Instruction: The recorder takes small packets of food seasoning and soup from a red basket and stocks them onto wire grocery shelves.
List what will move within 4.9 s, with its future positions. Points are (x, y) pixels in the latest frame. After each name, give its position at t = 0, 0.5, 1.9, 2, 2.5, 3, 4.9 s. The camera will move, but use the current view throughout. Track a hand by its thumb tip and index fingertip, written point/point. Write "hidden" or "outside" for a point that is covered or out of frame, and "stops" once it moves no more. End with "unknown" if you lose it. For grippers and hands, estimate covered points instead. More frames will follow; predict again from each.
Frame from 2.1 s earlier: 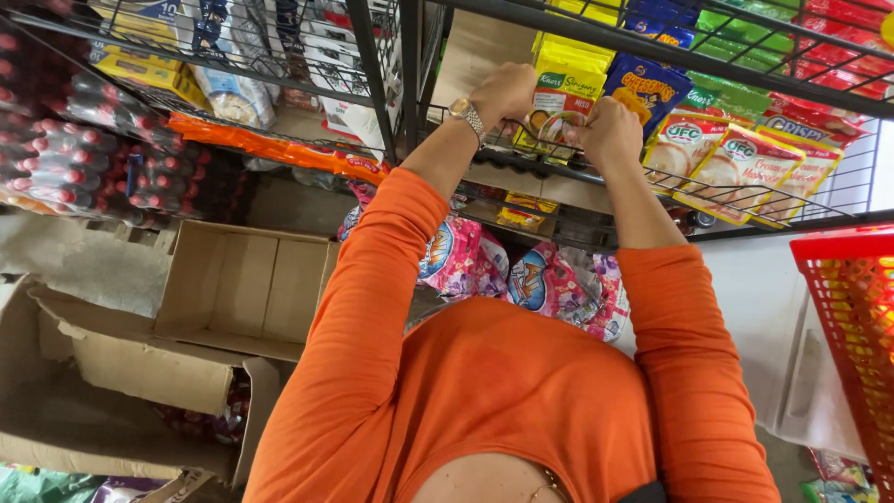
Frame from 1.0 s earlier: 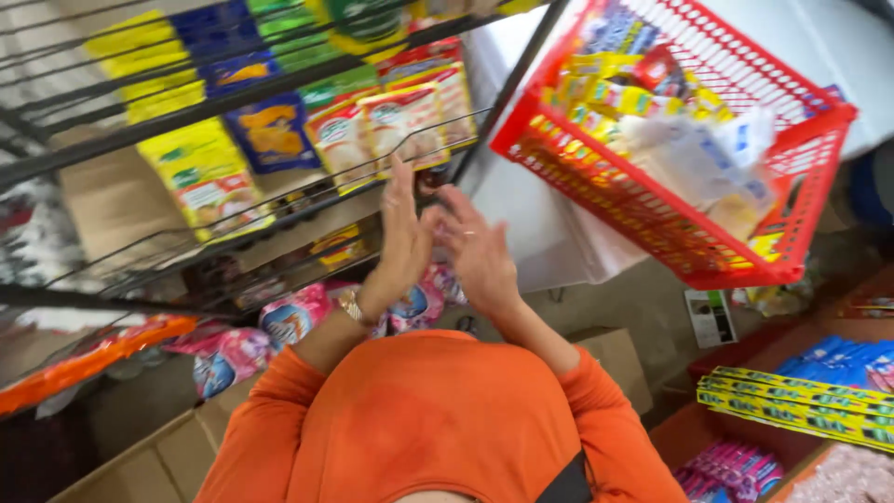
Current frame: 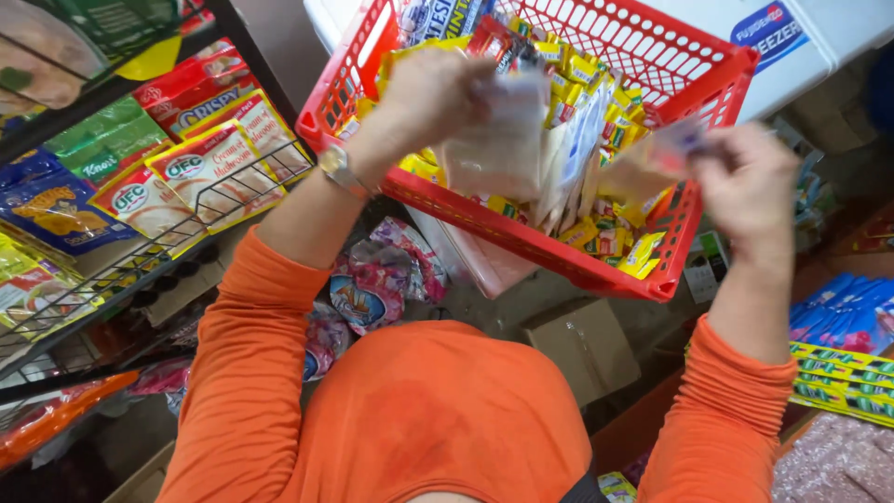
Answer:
clear sesame seed packet: (651, 162) (777, 120) (252, 314) (230, 328) (226, 341) (90, 358) hidden
bunch of clear sesame seed packets: (496, 137) (455, 114) (470, 100) stops
left hand: (484, 106)/(483, 85) (435, 80)/(429, 65) (241, 348)/(239, 322) (223, 358)/(216, 335) (215, 358)/(211, 343) (32, 404)/outside outside
right hand: (695, 159)/(697, 149) (815, 127)/(824, 109) (274, 319)/(270, 278) (260, 328)/(253, 298) (261, 343)/(252, 325) (127, 320)/(140, 320) (180, 293)/(184, 283)

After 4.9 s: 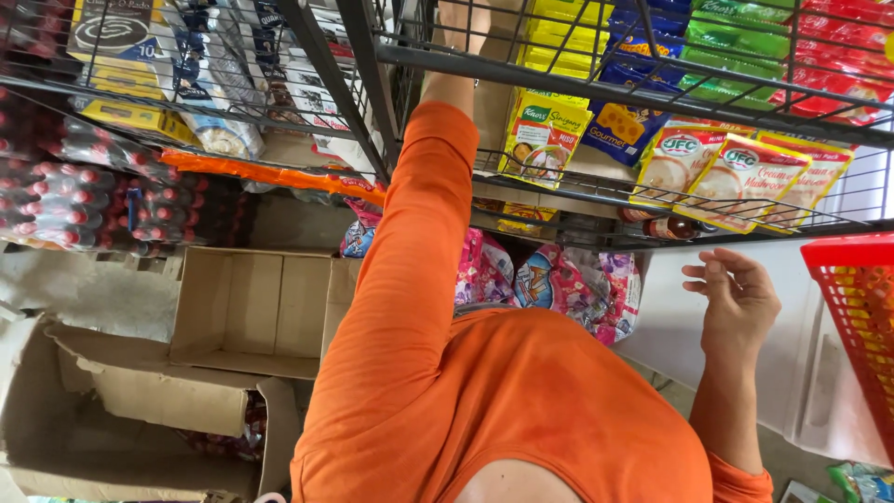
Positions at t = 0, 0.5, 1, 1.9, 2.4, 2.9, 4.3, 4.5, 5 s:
clear sesame seed packet: hidden hidden hidden hidden hidden hidden hidden (772, 329) (607, 75)
right hand: (713, 260)/(717, 253) (701, 271)/(703, 263) (702, 268)/(702, 260) (816, 304)/(759, 286) outside/(852, 363) outside unknown

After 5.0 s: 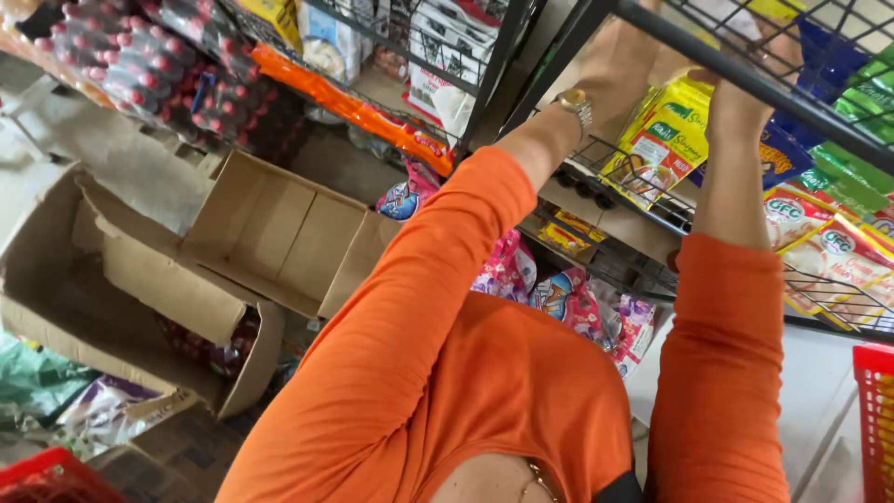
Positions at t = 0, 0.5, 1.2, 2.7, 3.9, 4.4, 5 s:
clear sesame seed packet: (677, 56) hidden hidden hidden (661, 76) hidden hidden
clear sesame seed packet: hidden hidden hidden outside (687, 198) (661, 33) (641, 29)
left hand: (645, 28)/(641, 27) (626, 35)/(621, 29) (611, 88)/(617, 61) outside (654, 225)/(653, 175) (647, 67)/(635, 46) (634, 70)/(621, 65)
right hand: (737, 42)/(756, 24) outside (671, 70)/(671, 66) outside (674, 227)/(699, 199) (700, 33)/(708, 23) (684, 24)/(684, 9)

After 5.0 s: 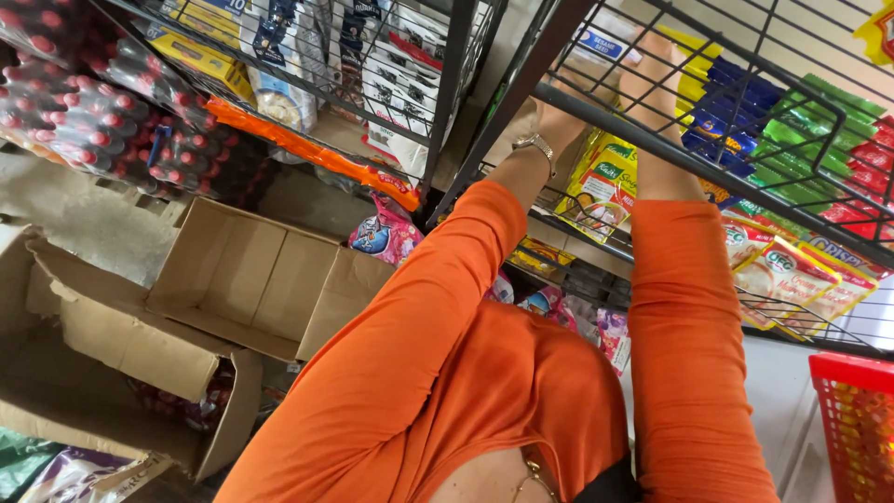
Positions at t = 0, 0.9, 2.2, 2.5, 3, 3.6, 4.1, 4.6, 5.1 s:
clear sesame seed packet: hidden outside outside outside (838, 422) (744, 410) (666, 282) (612, 104) (605, 119)
left hand: (594, 96)/(582, 91) (798, 436)/(813, 429) outside outside outside/(880, 432) (794, 409)/(778, 401) (663, 276)/(645, 262) (603, 105)/(573, 61) (586, 85)/(584, 84)
right hand: (637, 54)/(636, 40) (849, 446)/(868, 436) outside outside (837, 436)/(827, 424) (802, 425)/(810, 404) (706, 296)/(705, 292) (657, 97)/(659, 89) (661, 90)/(660, 81)

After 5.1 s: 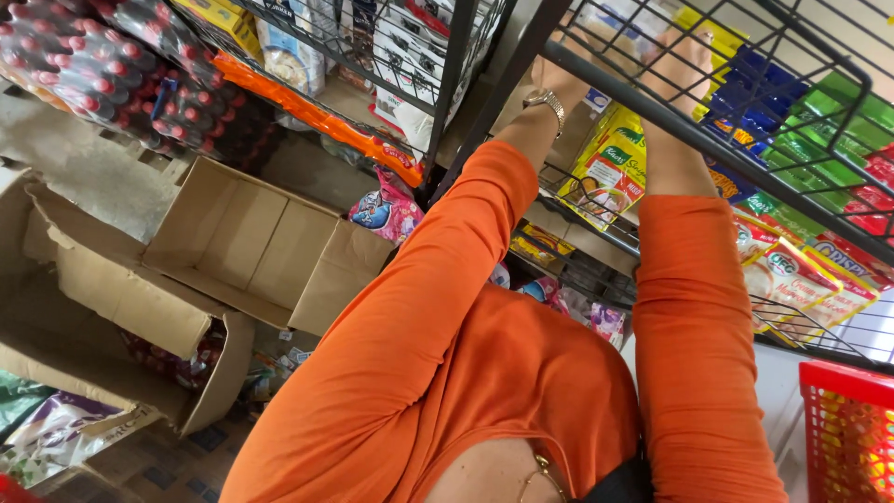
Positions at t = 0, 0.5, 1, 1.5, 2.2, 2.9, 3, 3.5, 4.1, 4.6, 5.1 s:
clear sesame seed packet: (598, 87) (577, 102) (577, 102) (577, 102) (577, 102) (577, 102) (577, 102) (577, 102) hidden hidden hidden
clear sesame seed packet: hidden hidden hidden outside outside outside (880, 453) (627, 166) (575, 144) (606, 75) (615, 80)
left hand: (581, 51)/(580, 51) (576, 44)/(572, 52) (567, 53)/(554, 38) (832, 456)/(865, 454) outside (876, 479)/(864, 444) (813, 427)/(803, 397) (591, 151)/(582, 126) (570, 109)/(552, 92) (591, 82)/(586, 84) (598, 64)/(592, 65)
right hand: (650, 49)/(649, 40) (662, 72)/(664, 57) (746, 326)/(757, 323) outside outside outside (872, 455)/outside (607, 210)/(658, 177) (550, 168)/(553, 161) (559, 155)/(564, 151) (572, 150)/(573, 144)

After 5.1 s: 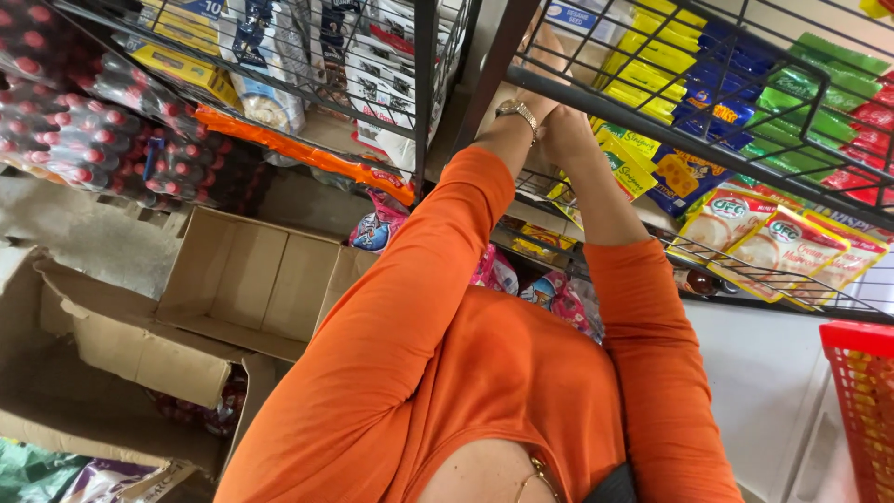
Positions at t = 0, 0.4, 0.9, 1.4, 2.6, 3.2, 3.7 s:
clear sesame seed packet: (570, 39) (569, 44) (564, 94) (564, 94) (564, 94) (564, 94) hidden
left hand: (552, 28)/(547, 30) (556, 40)/(552, 40) (575, 186)/(569, 176) (577, 157)/(575, 157) (581, 150)/(577, 153) (574, 155)/(568, 147) (576, 186)/(595, 173)
right hand: (543, 125)/(543, 119) (669, 176)/(690, 171) (633, 199)/(645, 198) (636, 188)/(643, 183) (603, 201)/(637, 195) (608, 208)/(639, 198) (800, 345)/(803, 335)

